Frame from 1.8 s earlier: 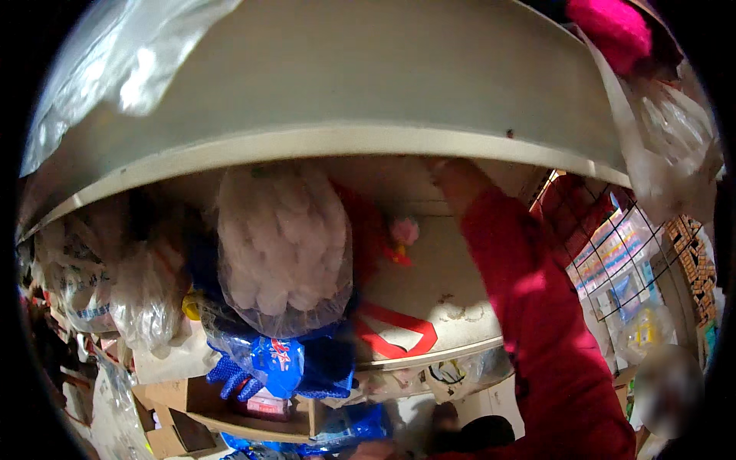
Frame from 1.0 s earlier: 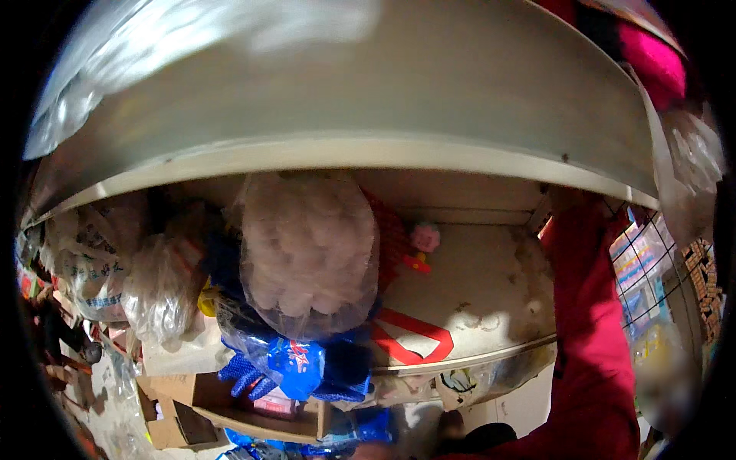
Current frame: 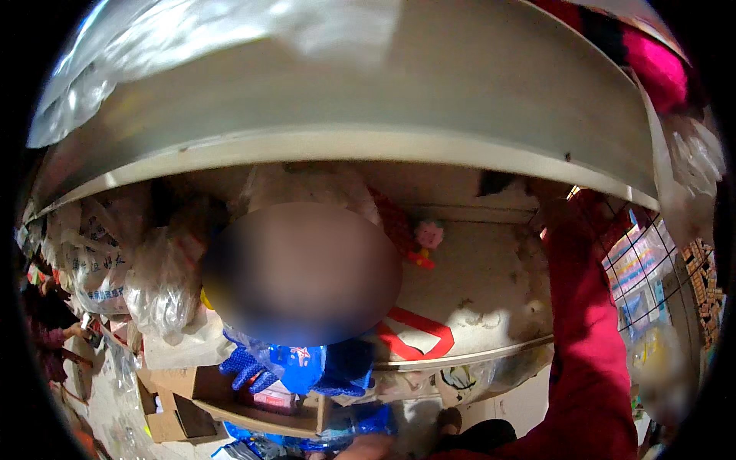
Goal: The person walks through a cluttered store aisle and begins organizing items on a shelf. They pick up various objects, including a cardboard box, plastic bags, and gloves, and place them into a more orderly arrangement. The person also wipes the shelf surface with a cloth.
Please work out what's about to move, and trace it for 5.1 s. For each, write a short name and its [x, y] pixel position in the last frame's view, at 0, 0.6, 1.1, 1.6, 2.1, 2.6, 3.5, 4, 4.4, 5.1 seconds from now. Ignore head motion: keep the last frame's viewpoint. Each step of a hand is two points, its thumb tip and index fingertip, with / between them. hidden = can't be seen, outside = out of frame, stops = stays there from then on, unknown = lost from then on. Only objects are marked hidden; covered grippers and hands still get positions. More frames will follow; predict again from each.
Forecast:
dark green cleaning cloth: [497, 182] [438, 148] [387, 150] [502, 263] [501, 229] [532, 270] [529, 232] [534, 290] [524, 272] [459, 229]
left hand: [392, 447]/[387, 443] [396, 447]/[390, 442] [389, 457]/[382, 451] [390, 459]/[385, 455] outside/[384, 459] outside/[402, 458] outside/[407, 459] outside/[403, 459] outside outside
right hand: [518, 133]/[523, 112] [438, 119]/[443, 95] [404, 120]/[401, 92] [519, 269]/[521, 248] [503, 235]/[503, 223] [537, 288]/[542, 275] [531, 241]/[530, 231] [541, 303]/[547, 294] [531, 278]/[530, 268] [469, 243]/[465, 233]

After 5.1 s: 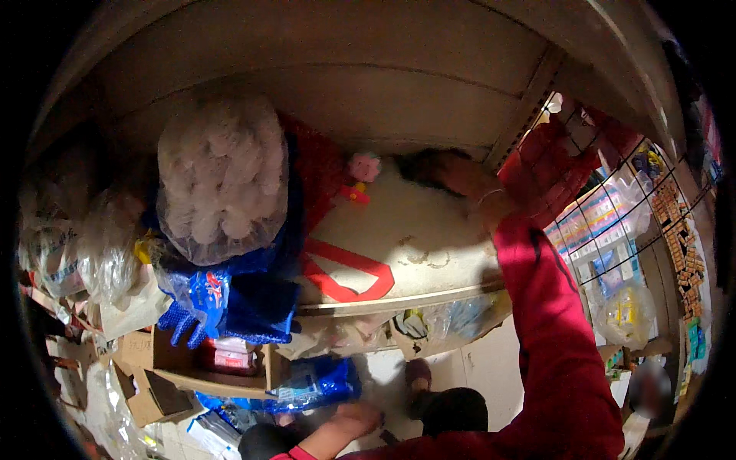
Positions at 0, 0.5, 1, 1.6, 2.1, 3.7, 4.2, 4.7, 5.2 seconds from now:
dark green cleaning cloth: [425, 167] [447, 164] [448, 230] [385, 164] [479, 195] [435, 234] [472, 257] [393, 245] [486, 226]
small pink and teal dotted toy: [365, 167] [365, 167] [365, 167] [368, 207] [376, 210] stops
small clear spray bottle: hidden hidden hidden hidden [374, 430] [362, 444] [367, 439] stops
right hand: [436, 182]/[433, 172] [431, 172]/[436, 163] [457, 259]/[455, 236] [387, 179]/[385, 171] [471, 208]/[475, 197] [412, 245]/[428, 245] [514, 226]/[514, 223] [400, 254]/[401, 235] [498, 244]/[499, 240]

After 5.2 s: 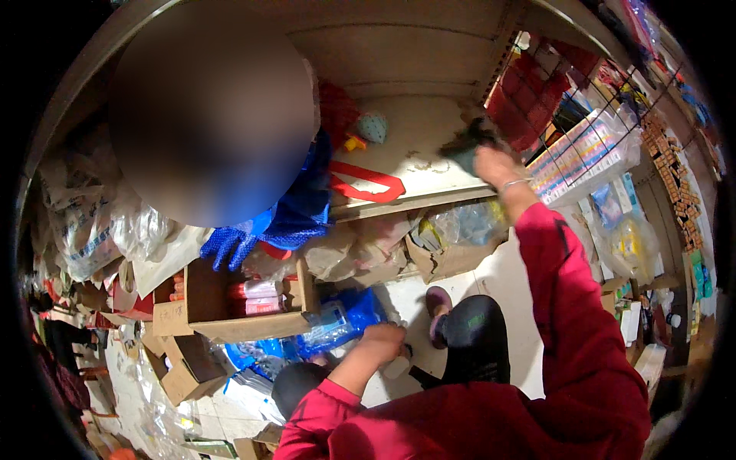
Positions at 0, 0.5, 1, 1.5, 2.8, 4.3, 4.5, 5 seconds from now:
dark green cleaning cloth: [469, 146] [470, 151] [401, 135] [404, 138] [434, 110] [477, 149] [406, 161] [459, 185]
small pink and teal dotted toy: [371, 128] [371, 128] [357, 156] [367, 149] [379, 110] stops
right hand: [482, 159]/[484, 158] [474, 157]/[475, 144] [413, 144]/[408, 126] [420, 145]/[412, 125] [440, 108]/[432, 100] [479, 161]/[490, 162] [417, 178]/[429, 171] [476, 201]/[470, 177]

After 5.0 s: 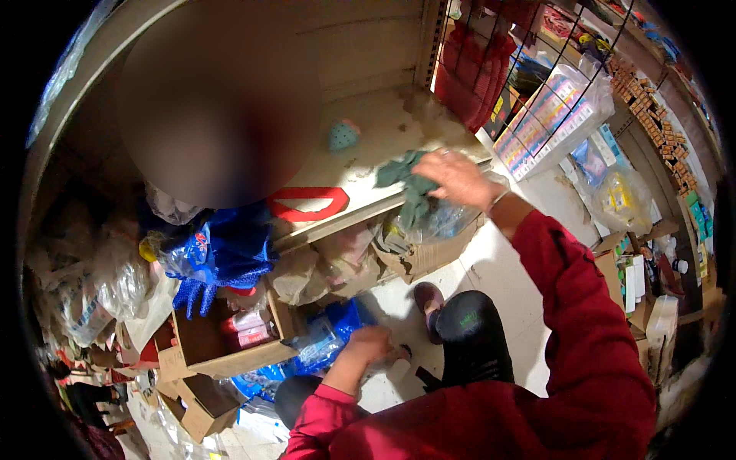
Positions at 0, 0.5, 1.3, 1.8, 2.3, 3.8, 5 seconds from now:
dark green cleaning cloth: [408, 182] [481, 155] [381, 224] [464, 187] [369, 227] [415, 194] [436, 190]
small clear spray bottle: [396, 363] [387, 372] [385, 375] [392, 369] [391, 370] [399, 365] [392, 372]
right hand: [431, 194]/[418, 171] [496, 164]/[497, 142] [391, 238]/[385, 208] [475, 197]/[462, 176] [380, 238]/[367, 215] [440, 193]/[426, 166] [434, 204]/[446, 180]

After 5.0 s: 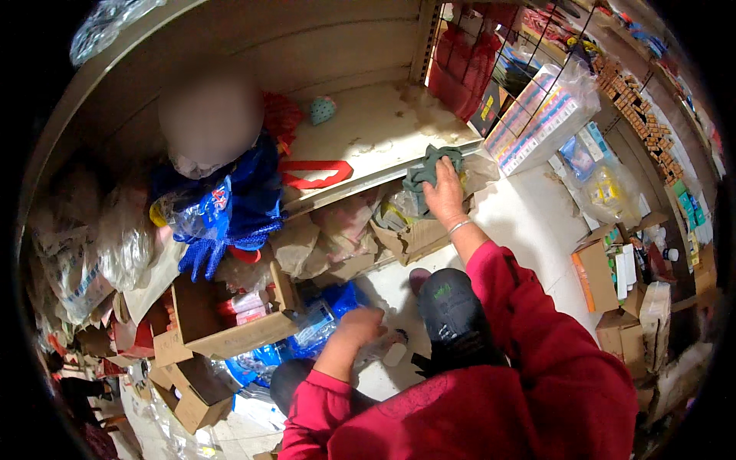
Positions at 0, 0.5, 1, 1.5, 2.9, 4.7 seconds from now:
dark green cleaning cloth: [430, 171] [464, 172] [486, 171] [411, 179] [286, 255] [305, 204]
left hand: [384, 330]/[377, 321] [393, 333]/[383, 323] [378, 337]/[371, 326] [377, 343]/[372, 332] [380, 338]/[375, 326] [387, 326]/[387, 318]
right hand: [429, 184]/[439, 162] [476, 177]/[475, 151] [498, 175]/[499, 156] [415, 189]/[418, 166] [296, 242]/[292, 237] [320, 207]/[305, 192]

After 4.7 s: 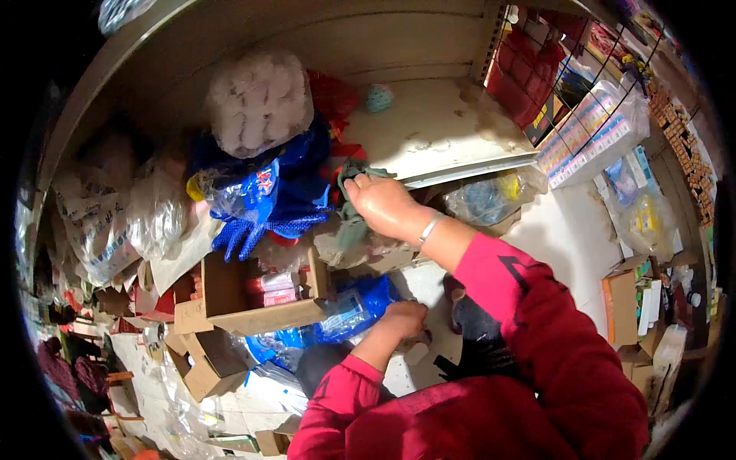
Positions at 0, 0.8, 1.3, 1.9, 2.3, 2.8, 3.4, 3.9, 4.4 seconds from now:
dark green cleaning cloth: [354, 195] [485, 173] [355, 252] [387, 213] [497, 187] [565, 210] [504, 174] [507, 164] [425, 135]
right hand: [370, 201]/[356, 183] [497, 166]/[493, 161] [371, 253]/[362, 244] [404, 215]/[386, 196] [516, 183]/[506, 165] [583, 194]/[583, 183] [511, 169]/[512, 149] [523, 142]/[511, 125] [425, 130]/[414, 127]

